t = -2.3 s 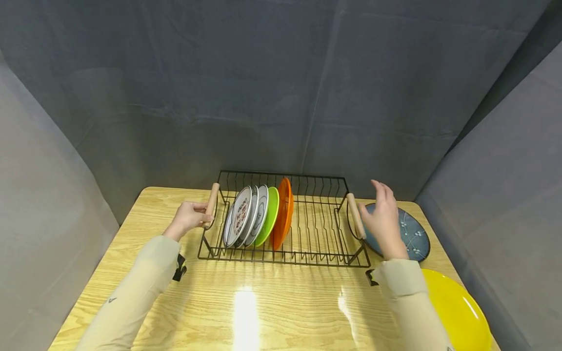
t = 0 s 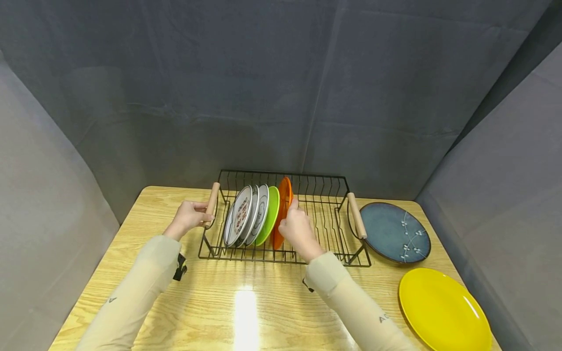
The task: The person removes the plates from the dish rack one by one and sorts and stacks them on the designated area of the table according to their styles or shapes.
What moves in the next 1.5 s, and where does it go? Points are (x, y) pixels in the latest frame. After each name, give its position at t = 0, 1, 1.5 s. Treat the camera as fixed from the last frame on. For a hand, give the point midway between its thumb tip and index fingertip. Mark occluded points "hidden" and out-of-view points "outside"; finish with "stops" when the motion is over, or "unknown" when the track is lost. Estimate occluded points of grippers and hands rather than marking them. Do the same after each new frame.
right hand: (299, 208) (304, 202) (314, 194)

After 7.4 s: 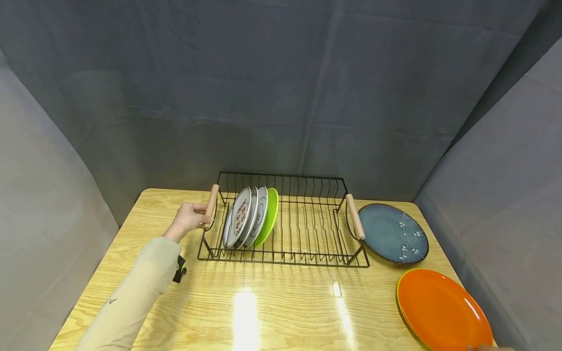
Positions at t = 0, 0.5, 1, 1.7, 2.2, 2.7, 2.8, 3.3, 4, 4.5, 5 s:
left hand: (221, 210) (221, 210) (221, 210) (221, 210) (221, 210) (221, 210) (221, 210) (221, 211) (228, 199) (256, 201) (254, 210)

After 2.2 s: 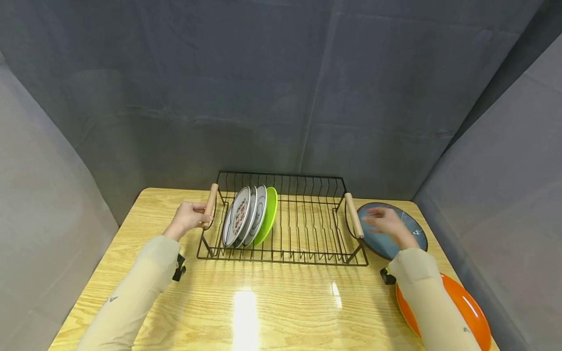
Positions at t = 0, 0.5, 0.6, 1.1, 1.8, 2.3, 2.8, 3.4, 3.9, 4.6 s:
white plate with red characters: (236, 216) (236, 216) (236, 216) (236, 216) (236, 216) (236, 216) (239, 220) (239, 220) (237, 216) (232, 203)
left hand: (220, 209) (221, 210) (221, 210) (221, 210) (228, 199) (255, 200) (254, 209) (253, 211) (249, 208) (242, 192)
right hand: (371, 213) (360, 216) stops

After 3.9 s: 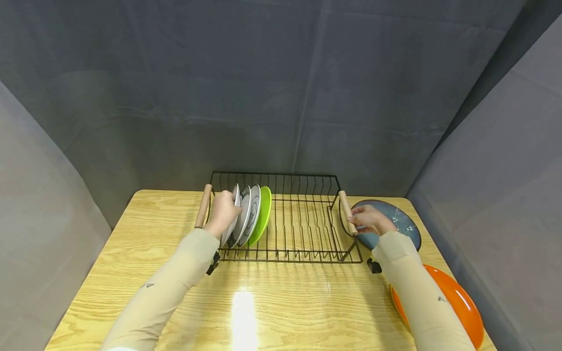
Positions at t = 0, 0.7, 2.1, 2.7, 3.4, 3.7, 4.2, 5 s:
white plate with red characters: (232, 216) (227, 203) (182, 178) (165, 202) (163, 217) (164, 219) stops
left hand: (244, 208) (236, 192) (196, 186) (187, 212) (184, 227) (185, 232) (188, 243) (190, 242)

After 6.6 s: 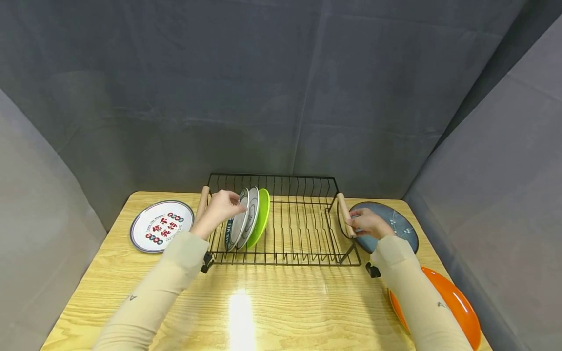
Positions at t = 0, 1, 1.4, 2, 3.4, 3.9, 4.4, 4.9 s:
white plate with teal lettered rim: (237, 219) (241, 215) (241, 215) (238, 217) (214, 179) (196, 163) (170, 189) (163, 208)
left hand: (252, 202) (257, 217) (256, 219) (252, 215) (221, 174) (205, 176) (190, 200) (185, 221)

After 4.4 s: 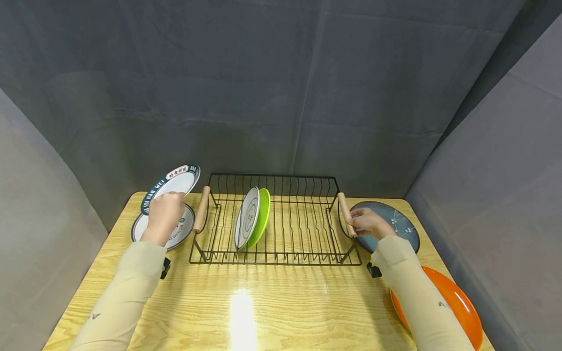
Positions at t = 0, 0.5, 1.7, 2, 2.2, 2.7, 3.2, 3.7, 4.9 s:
white plate with teal lettered rim: (171, 189) (164, 209) (162, 224) stops
left hand: (190, 200) (186, 221) (182, 239) (184, 241) (188, 243) (189, 245) (187, 241) (190, 237) (249, 202)

